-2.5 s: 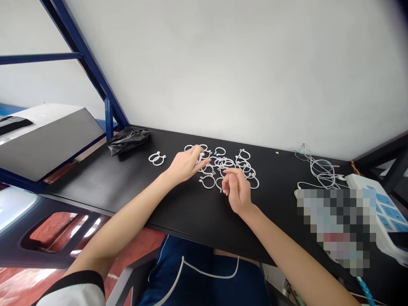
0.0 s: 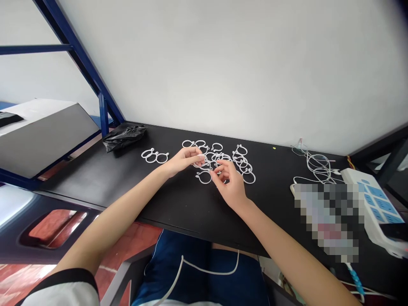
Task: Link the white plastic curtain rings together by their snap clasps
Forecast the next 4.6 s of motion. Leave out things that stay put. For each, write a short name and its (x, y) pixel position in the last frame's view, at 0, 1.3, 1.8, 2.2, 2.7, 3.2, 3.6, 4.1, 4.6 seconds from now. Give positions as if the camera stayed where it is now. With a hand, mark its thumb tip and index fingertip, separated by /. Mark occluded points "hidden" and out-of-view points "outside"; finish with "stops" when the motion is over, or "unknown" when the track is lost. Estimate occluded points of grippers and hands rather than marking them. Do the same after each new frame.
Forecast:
white plastic curtain ring: (200, 160) (205, 163) (208, 163) (208, 165) (206, 164) stops
left hand: (206, 157)/(201, 160) (206, 157)/(211, 160) (209, 173)/(215, 158) (210, 176)/(214, 161) (208, 174)/(212, 159) (208, 170)/(212, 157) (208, 169)/(213, 156) (208, 168)/(213, 155) (208, 169)/(210, 158)
right hand: (212, 173)/(215, 164) (214, 170)/(217, 171) (216, 169)/(218, 170) (216, 170)/(215, 168) (216, 170)/(213, 168) (215, 169)/(215, 168) (215, 168)/(215, 168) (216, 169)/(213, 170) (215, 170)/(217, 173)

